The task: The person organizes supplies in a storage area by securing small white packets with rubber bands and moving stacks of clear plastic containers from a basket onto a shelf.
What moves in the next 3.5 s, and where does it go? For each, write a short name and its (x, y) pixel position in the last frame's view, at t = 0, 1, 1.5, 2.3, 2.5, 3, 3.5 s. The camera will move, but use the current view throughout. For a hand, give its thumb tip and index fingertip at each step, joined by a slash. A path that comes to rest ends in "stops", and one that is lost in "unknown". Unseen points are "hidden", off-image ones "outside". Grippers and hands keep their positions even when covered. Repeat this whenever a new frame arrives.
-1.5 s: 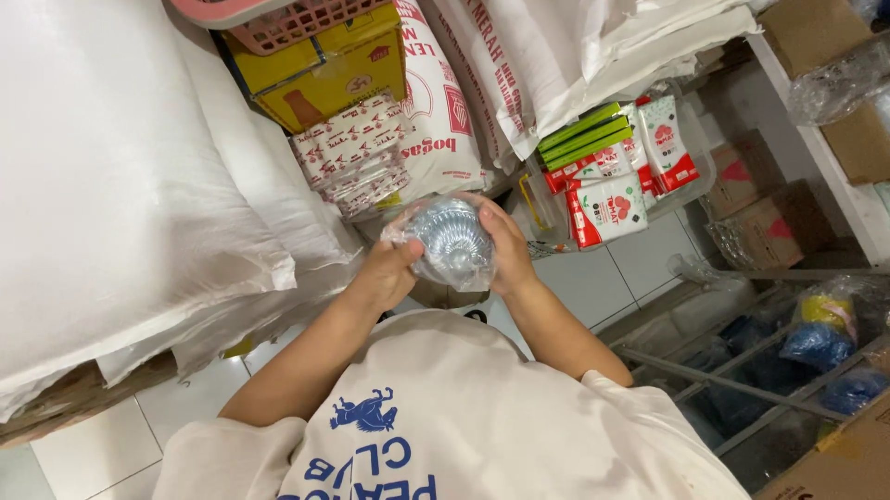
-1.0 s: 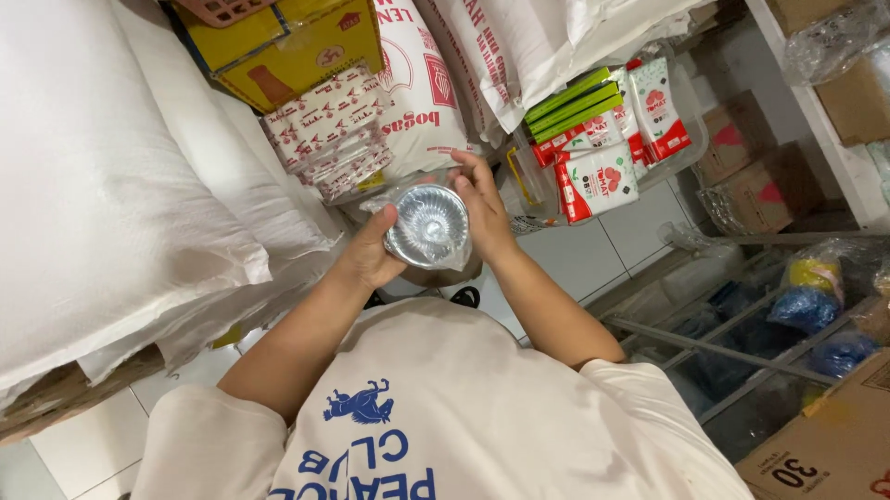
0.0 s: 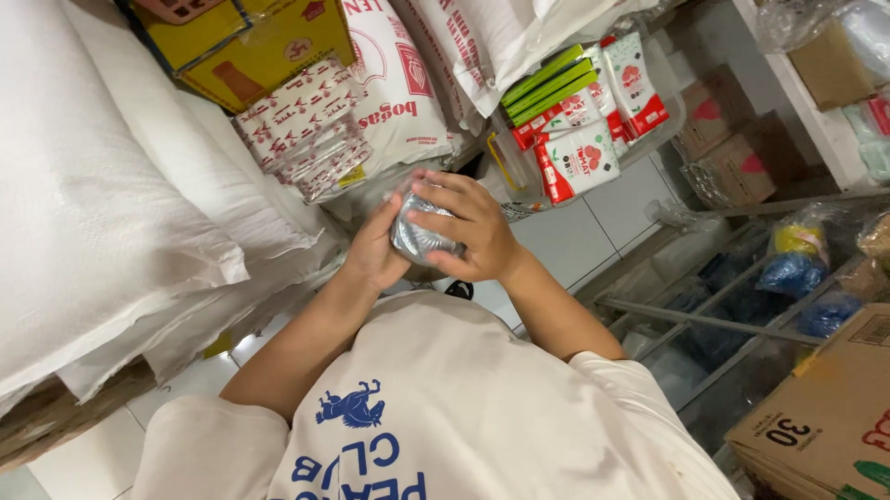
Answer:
wrapped stack of foil cups: (424, 226) (561, 274) (636, 306) (793, 186) (863, 112) outside outside
left hand: (397, 193)/(425, 174) (547, 222)/(561, 231) (613, 253)/(619, 267) (730, 145)/(741, 161) (789, 79)/(804, 99) (834, 21)/(836, 47) outside
right hand: (434, 253)/(419, 209) (594, 266)/(575, 242) (664, 311)/(652, 289) (812, 181)/(784, 167) (873, 107)/(841, 96) outside outside

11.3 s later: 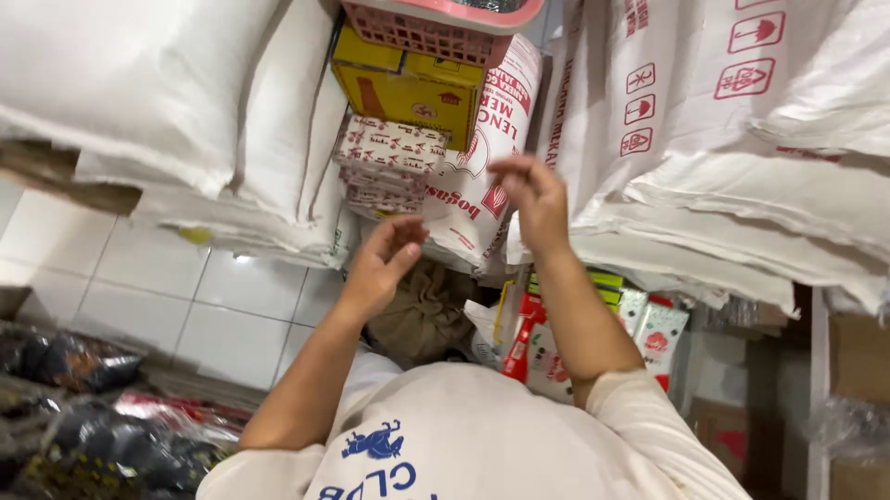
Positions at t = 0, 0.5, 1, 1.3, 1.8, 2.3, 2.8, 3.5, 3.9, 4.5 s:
wrapped stack of foil cups: hidden outside outside (402, 116) (375, 221) (363, 222) (333, 208) (407, 262) (484, 370) (604, 478)
right hand: (506, 182)/(498, 167) outside outside (453, 137)/(428, 113) (417, 197)/(399, 184) (403, 197)/(388, 182) (290, 226)/(298, 189) (446, 261)/(438, 235) (535, 385)/(528, 352) outside/(656, 466)

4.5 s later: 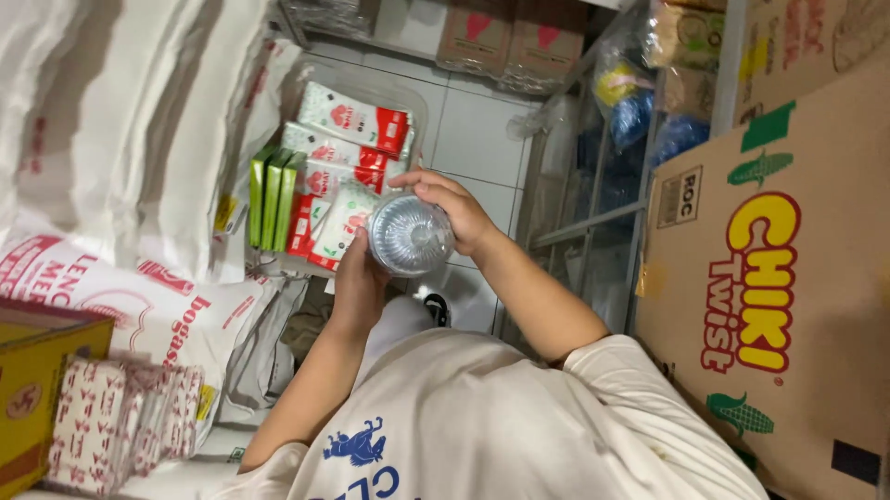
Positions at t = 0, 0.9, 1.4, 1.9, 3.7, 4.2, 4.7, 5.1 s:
wrapped stack of foil cups: (410, 233) (432, 86) outside outside hidden hidden hidden hidden
left hand: (359, 231)/(390, 220) (382, 85)/(410, 78) outside outside unknown
right hand: (420, 189)/(394, 184) (447, 28)/(424, 40) outside outside unknown

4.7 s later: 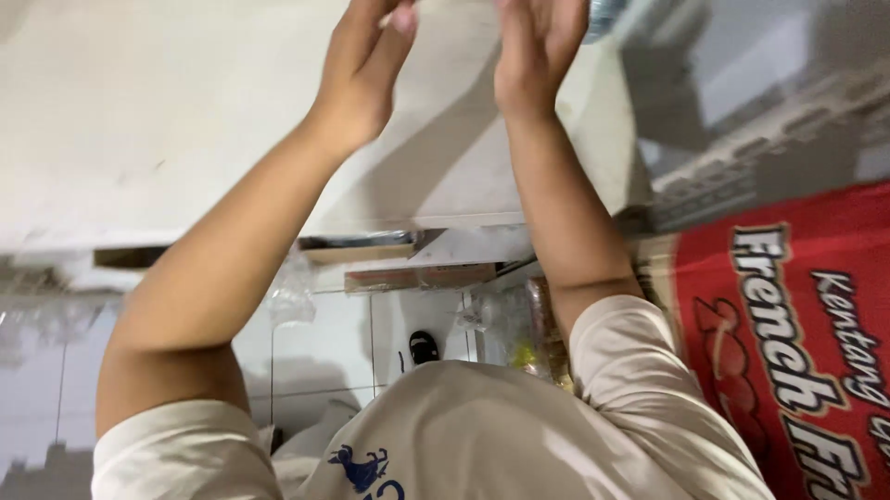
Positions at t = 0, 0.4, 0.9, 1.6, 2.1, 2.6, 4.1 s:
left hand: (404, 16)/outside (123, 471)/(125, 424) outside outside outside outside outside

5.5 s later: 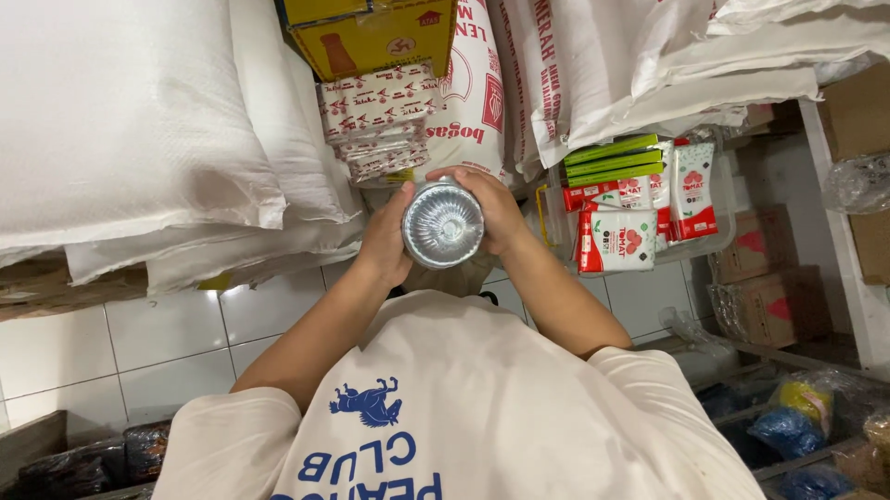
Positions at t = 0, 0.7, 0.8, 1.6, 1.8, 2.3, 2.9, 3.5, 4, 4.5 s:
wrapped stack of foil cups: (444, 224) (430, 221) (430, 219) (506, 239) (555, 234) (655, 288) (706, 298) (829, 255) outside outside
left hand: (404, 185)/(428, 191) (387, 193)/(413, 190) (386, 192)/(414, 187) (506, 189)/(513, 208) (541, 188)/(557, 205) (649, 238)/(664, 257) (704, 249)/(713, 268) (835, 215)/(836, 234) outside outside
right hand: (462, 168)/(434, 175) (476, 182)/(446, 156) (476, 223)/(459, 171) (535, 190)/(515, 183) (608, 211)/(593, 189) (703, 273)/(682, 257) (755, 281)/(737, 267) (884, 239)/(855, 229) outside outside

